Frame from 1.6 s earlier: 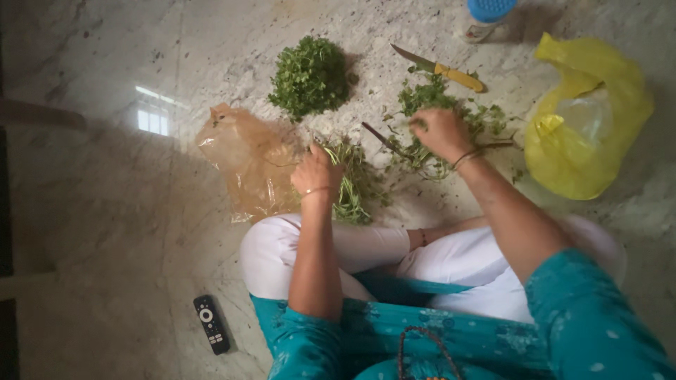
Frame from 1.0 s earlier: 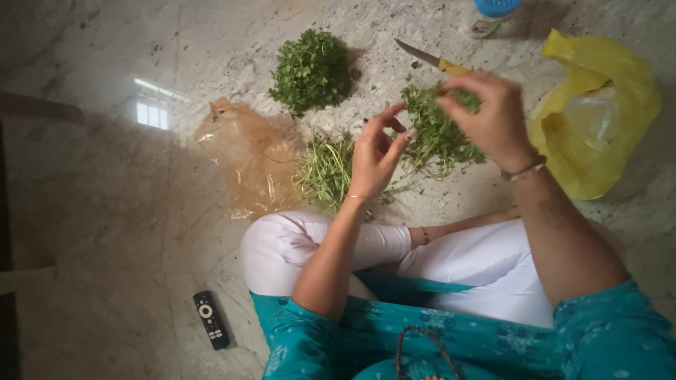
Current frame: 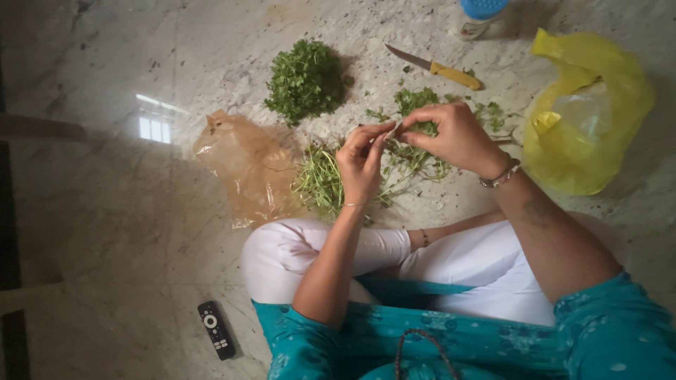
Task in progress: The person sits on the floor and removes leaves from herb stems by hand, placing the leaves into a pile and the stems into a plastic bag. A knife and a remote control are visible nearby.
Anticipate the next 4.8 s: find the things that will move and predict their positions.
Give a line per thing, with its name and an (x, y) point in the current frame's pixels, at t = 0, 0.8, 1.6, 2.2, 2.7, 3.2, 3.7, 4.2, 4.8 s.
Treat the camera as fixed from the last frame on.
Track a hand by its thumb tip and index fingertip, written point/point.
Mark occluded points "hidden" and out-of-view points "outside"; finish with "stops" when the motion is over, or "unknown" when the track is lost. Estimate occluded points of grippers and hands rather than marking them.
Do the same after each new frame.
green herb sprig: (397, 128) (382, 139) (376, 134) (360, 136) (329, 135) (339, 132) hidden hidden hidden
long-stemmed herb sprig: hidden hidden hidden hidden hidden hidden (376, 127) (362, 124) (318, 122)
left hand: (384, 136)/(389, 127) (362, 133)/(368, 128) (355, 128)/(360, 122) (336, 128)/(341, 122) (301, 129)/(306, 124) (313, 129)/(317, 124) (367, 132)/(367, 107) (358, 127)/(363, 118) (320, 124)/(322, 115)
right hand: (402, 139)/(400, 123) (463, 79)/(458, 100) (411, 140)/(404, 142) (405, 150)/(400, 131) (440, 129)/(437, 114) (386, 171)/(380, 165) (412, 143)/(407, 140) (408, 151)/(400, 139) (412, 147)/(410, 142)

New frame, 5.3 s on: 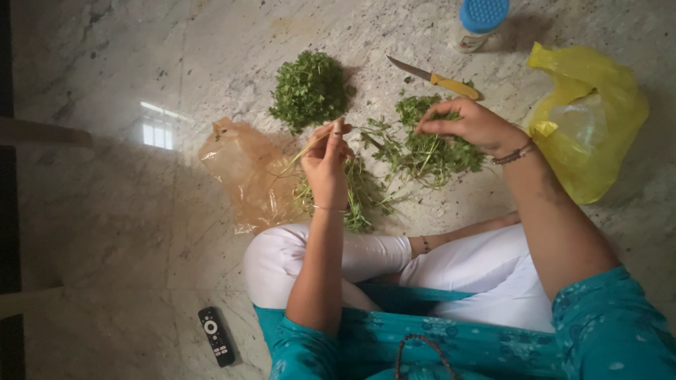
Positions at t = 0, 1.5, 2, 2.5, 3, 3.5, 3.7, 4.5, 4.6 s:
long-stemmed herb sprig: hidden (413, 152) (406, 151) (400, 155) (385, 147) (382, 145) (382, 148) (359, 141) (359, 142)
left hand: (337, 130)/(340, 121) (406, 157)/(408, 146) (398, 154)/(397, 136) (395, 153)/(397, 149) (390, 151)/(390, 147) (381, 145)/(380, 139) (383, 145)/(383, 138) (368, 140)/(368, 136) (367, 139)/(367, 135)
right hand: (426, 130)/(419, 130) (422, 135)/(402, 119) (422, 136)/(400, 121) (422, 136)/(405, 126) (431, 129)/(413, 136) (401, 167)/(397, 151) (397, 160)/(393, 147) (419, 147)/(406, 151) (408, 173)/(401, 171)

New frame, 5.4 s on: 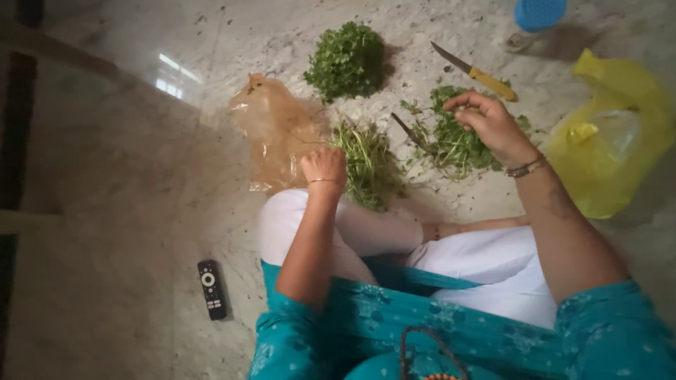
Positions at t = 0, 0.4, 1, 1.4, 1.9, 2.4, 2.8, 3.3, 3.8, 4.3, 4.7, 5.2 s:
small herb sprig: hidden hidden hidden hidden hidden (425, 102) (451, 131) (449, 137) (450, 146) (428, 126) (403, 114) (405, 113)
left hand: (334, 160)/(336, 161) (365, 147)/(351, 148) (389, 152)/(376, 151) (384, 139)/(377, 144) (381, 144)/(374, 147) (379, 143)/(370, 146) (439, 150)/(437, 131) (451, 151)/(449, 143) (440, 145)/(440, 145) (417, 125)/(419, 132) (390, 114)/(392, 113) (388, 112)/(389, 122)
right hand: (457, 115)/(446, 110) (425, 82)/(418, 65) (335, 46)/(341, 22) (394, 43)/(391, 35) (447, 116)/(442, 112) (417, 102)/(420, 98) (464, 124)/(465, 113) (464, 129)/(461, 111) (477, 132)/(478, 120) (474, 131)/(460, 129) (462, 137)/(459, 136) (432, 153)/(431, 117)

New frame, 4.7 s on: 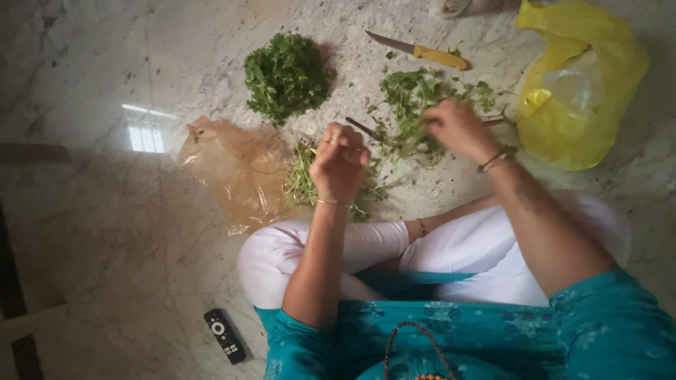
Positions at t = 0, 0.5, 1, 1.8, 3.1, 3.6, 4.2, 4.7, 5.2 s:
small herb sprig: (349, 137) (348, 140) (391, 150) hidden hidden hidden hidden hidden hidden
small herb sprig: hidden hidden hidden hidden (394, 107) (412, 146) (404, 146) (392, 144) (388, 150)
left hand: (335, 142)/(338, 139) (330, 144)/(335, 153) (384, 153)/(383, 151) (348, 160)/(338, 180) (369, 154)/(358, 156) (409, 152)/(409, 138) (395, 149)/(393, 148) (389, 147)/(383, 151) (380, 153)/(379, 149)
right hand: (425, 129)/(422, 127) (396, 158)/(385, 122) (409, 134)/(401, 148) (441, 95)/(431, 97) (396, 114)/(396, 110) (415, 128)/(411, 125) (421, 123)/(427, 108) (406, 147)/(398, 138) (402, 146)/(396, 152)

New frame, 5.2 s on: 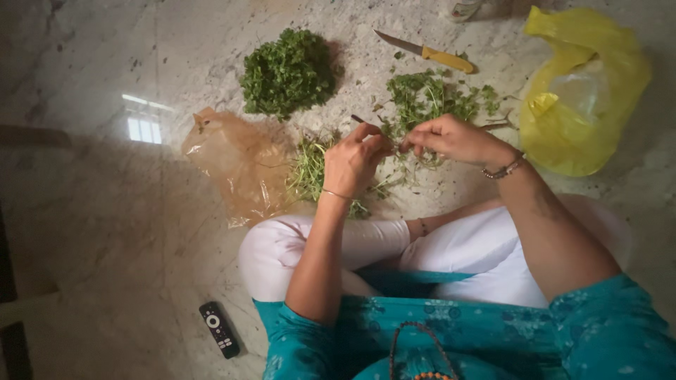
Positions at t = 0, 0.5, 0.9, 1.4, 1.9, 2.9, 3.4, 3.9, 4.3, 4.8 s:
small herb sprig: (397, 148) (399, 146) (380, 141) hidden hidden hidden hidden hidden hidden hidden
green herb sprig: hidden hidden hidden hidden hidden (447, 89) (458, 76) (436, 95) (414, 127) (374, 128)
left hand: (389, 150)/(389, 146) (387, 145)/(389, 143) (374, 143)/(372, 142) (340, 155)/(323, 145) (356, 142)/(337, 132) (383, 157)/(367, 140) (388, 146)/(385, 140) (405, 136)/(400, 115) (406, 134)/(410, 128) (361, 126)/(370, 127)
right hand: (411, 144)/(405, 150) (410, 152)/(404, 154) (405, 131)/(398, 136) (388, 150)/(386, 149) (442, 123)/(452, 122) (457, 86)/(455, 84) (488, 50)/(483, 53) (458, 87)/(459, 81) (416, 135)/(412, 117) (430, 119)/(425, 112)

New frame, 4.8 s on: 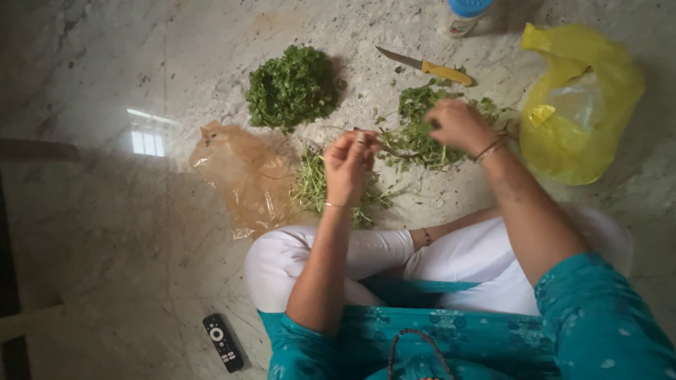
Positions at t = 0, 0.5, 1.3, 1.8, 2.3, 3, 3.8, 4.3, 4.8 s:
leafy herb sprig: hidden hidden hidden hidden hidden (438, 114) (425, 132) (415, 133) (407, 137)
left hand: (362, 138)/(371, 139) (374, 138)/(384, 142) (375, 138)/(382, 140) (336, 181)/(327, 172) (358, 170)/(333, 149) (404, 151)/(402, 130) (407, 144)/(407, 133) (397, 143)/(398, 132) (405, 146)/(398, 137)
right hand: (430, 132)/(425, 125) (398, 159)/(391, 141) (397, 147)/(386, 152) (438, 122)/(438, 120) (447, 124)/(446, 112) (469, 97)/(455, 99) (473, 88)/(483, 96) (461, 98)/(457, 83) (418, 140)/(415, 134)

